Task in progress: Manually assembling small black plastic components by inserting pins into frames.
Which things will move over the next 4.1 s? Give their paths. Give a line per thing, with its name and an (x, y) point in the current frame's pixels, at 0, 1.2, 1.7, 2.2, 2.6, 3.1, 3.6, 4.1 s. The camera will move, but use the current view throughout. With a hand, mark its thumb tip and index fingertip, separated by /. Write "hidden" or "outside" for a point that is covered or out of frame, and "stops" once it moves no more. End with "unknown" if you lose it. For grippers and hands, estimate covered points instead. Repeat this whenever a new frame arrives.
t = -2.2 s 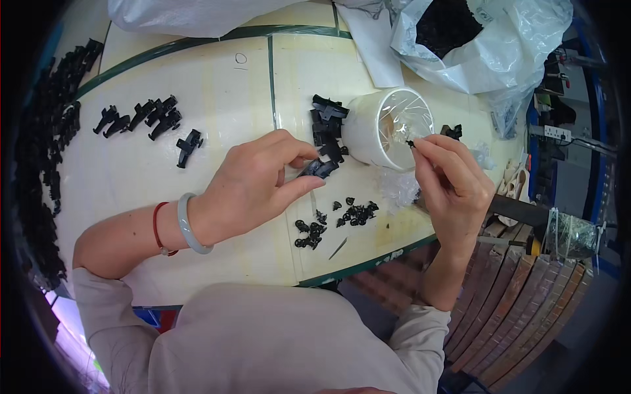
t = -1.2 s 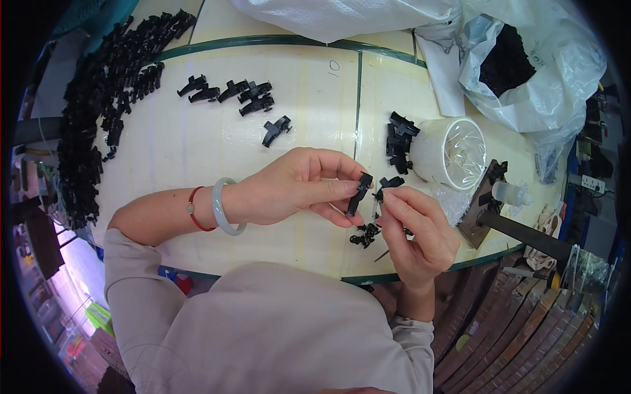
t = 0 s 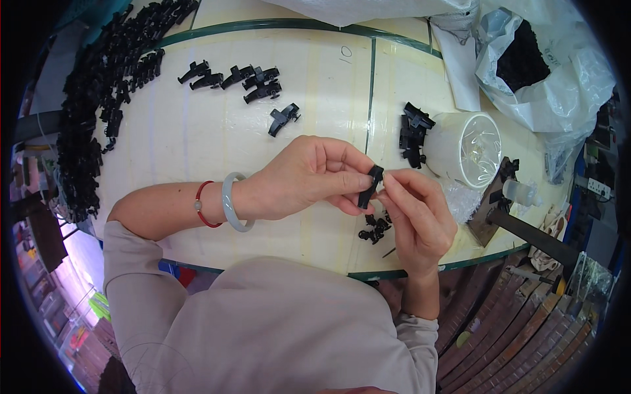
black cross-shaped plastic frame: (370, 186) (263, 69) stops
black cross-shaped plastic frame: (401, 178) (401, 178) (401, 178) (401, 178) (401, 178) (401, 180) (384, 199) (387, 203)
small black pin: hidden (387, 239) (381, 223) (384, 223) (471, 196) (474, 162) (421, 207) (400, 197)
left hand: (365, 178)/(374, 177) (376, 241)/(374, 263) (374, 226)/(372, 237) (379, 223)/(373, 237) (404, 191)/(396, 169) (394, 190)/(393, 169) (381, 198)/(399, 193) (383, 199)/(400, 198)
right hand: (376, 200)/(386, 176) (379, 241)/(390, 233) (379, 235)/(390, 221) (380, 235)/(393, 221) (467, 204)/(484, 195) (476, 173)/(484, 163) (418, 216)/(431, 203) (398, 209)/(410, 195)

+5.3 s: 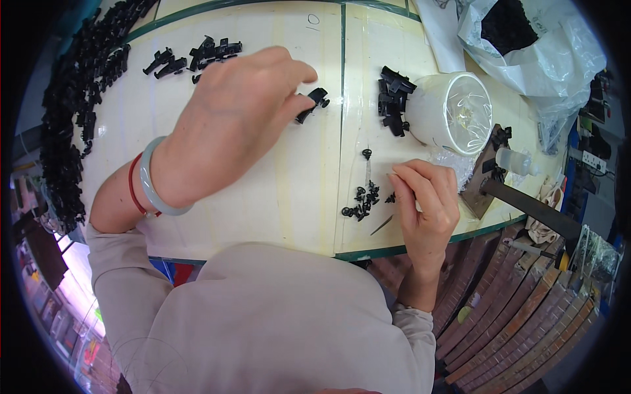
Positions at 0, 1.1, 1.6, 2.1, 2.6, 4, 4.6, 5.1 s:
black cross-shaped plastic frame: hidden hidden hidden (384, 127) (354, 195) (365, 185) (362, 159) (359, 165)
small black pin: hidden (358, 213) (437, 174) (467, 128) (459, 166) (385, 180) (386, 176) (384, 170)
left hand: (298, 101)/(306, 80) (352, 212)/(344, 221) (370, 122)/(381, 106) (360, 132)/(358, 121) (348, 191)/(368, 182) (361, 184)/(377, 174) (342, 164)/(362, 148) (345, 167)/(362, 153)
right hand: (395, 179)/(401, 169) (363, 219)/(366, 202) (432, 183)/(448, 172) (467, 139)/(477, 128) (452, 174)/(466, 160) (384, 189)/(393, 176) (390, 183)/(390, 167) (396, 174)/(382, 154)

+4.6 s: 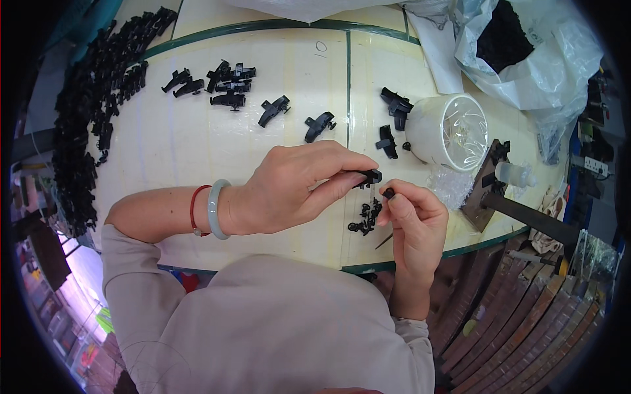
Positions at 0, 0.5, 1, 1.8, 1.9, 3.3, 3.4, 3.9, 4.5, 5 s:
black cross-shaped plastic frame: (367, 177) (369, 183) (367, 185) (369, 183) (369, 184) (349, 196) (330, 197) (325, 197) (324, 200) (212, 151)
small black pin: (389, 193) (388, 188) (380, 186) (373, 183) (373, 184) (357, 187) (340, 188) (345, 185) (346, 187) hidden
left hand: (349, 182)/(367, 167) (352, 184)/(367, 171) (353, 185)/(366, 171) (351, 182)/(364, 170) (350, 182)/(364, 170) (337, 190)/(347, 182) (322, 191)/(330, 183) (323, 191)/(331, 183) (322, 194)/(328, 188) (203, 149)/(207, 139)
right hand: (393, 200)/(393, 184) (399, 190)/(386, 173) (393, 188)/(379, 175) (386, 184)/(372, 173) (386, 183)/(372, 173) (402, 205)/(399, 195) (391, 206)/(396, 193) (332, 218)/(348, 189) (323, 225)/(348, 192) (396, 211)/(405, 194)

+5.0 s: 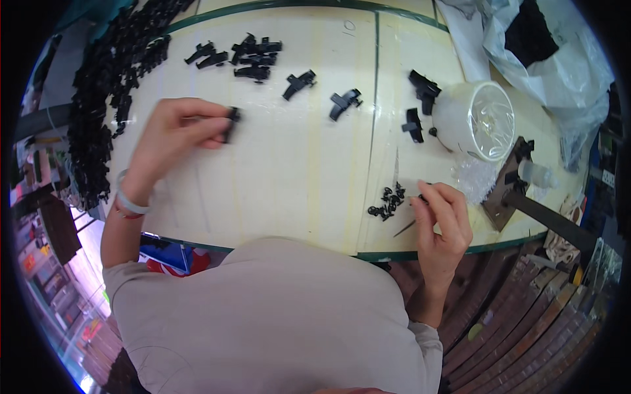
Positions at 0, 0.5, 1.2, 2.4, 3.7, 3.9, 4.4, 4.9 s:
black cross-shaped plastic frame: (231, 124) (180, 107) stops
small black pin: hidden hidden (386, 187) (427, 192) hidden hidden hidden hidden
left hand: (222, 124)/(227, 115) (173, 102)/(173, 99) (378, 195)/(388, 190) (270, 69)/(282, 43) unknown
right hand: (417, 200)/(427, 182) (405, 191)/(410, 188) (393, 189)/(394, 184) (425, 202)/(433, 192) outside outside unknown

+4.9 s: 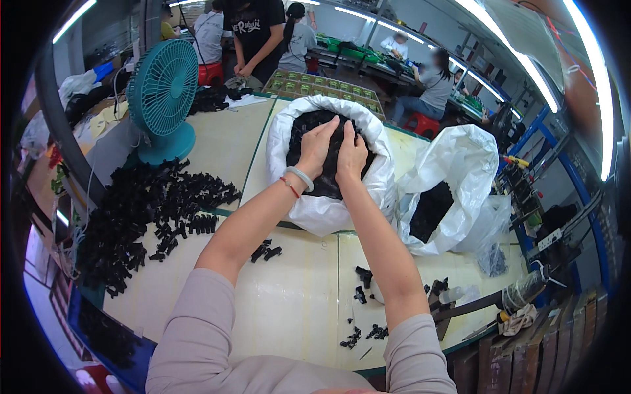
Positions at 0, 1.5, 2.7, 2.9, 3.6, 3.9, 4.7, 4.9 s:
handful of black plastic frames: (335, 145) (345, 266) (333, 270) stops
small black pin: hidden hidden hidden (341, 345) (362, 332) (354, 334) (351, 345) (340, 354)
left hand: (334, 120)/(338, 125) (341, 248)/(347, 245) (326, 256)/(316, 232) (322, 268)/(309, 237) (356, 339)/(358, 329) (344, 332)/(349, 324) (343, 339)/(346, 339) (339, 345)/(340, 349)
right hand: (346, 123)/(348, 134) (354, 256)/(356, 251) (355, 347)/(356, 332) (344, 353)/(346, 340) (367, 326)/(362, 323) (358, 333)/(355, 324) (350, 346)/(355, 335) (344, 352)/(348, 342)

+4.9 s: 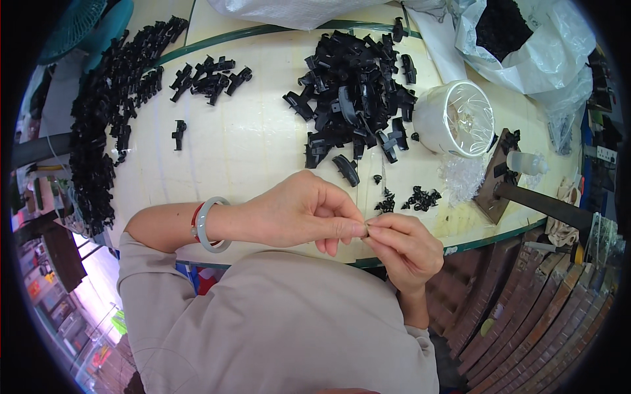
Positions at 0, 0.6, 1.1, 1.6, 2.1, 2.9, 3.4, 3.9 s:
black cross-shaped plastic frame: (346, 170) (357, 172) (364, 193) (375, 197) (374, 201) (373, 199) (338, 189) (221, 128)
small black pin: (366, 230) (464, 167) (473, 134) (469, 170) (400, 226) (385, 191) (341, 182) hidden
left hand: (359, 230)/(361, 233) (330, 182)/(348, 167) (360, 210)/(366, 193) (360, 199)/(387, 195) (365, 196)/(385, 183) (369, 191)/(385, 184) (326, 185)/(338, 175) (206, 124)/(207, 111)
right hand: (368, 236)/(374, 224) (462, 181)/(475, 171) (478, 145)/(483, 135) (466, 180)/(476, 164) (388, 225)/(401, 213) (386, 201)/(393, 189) (419, 207)/(440, 190) (385, 186)/(386, 172)

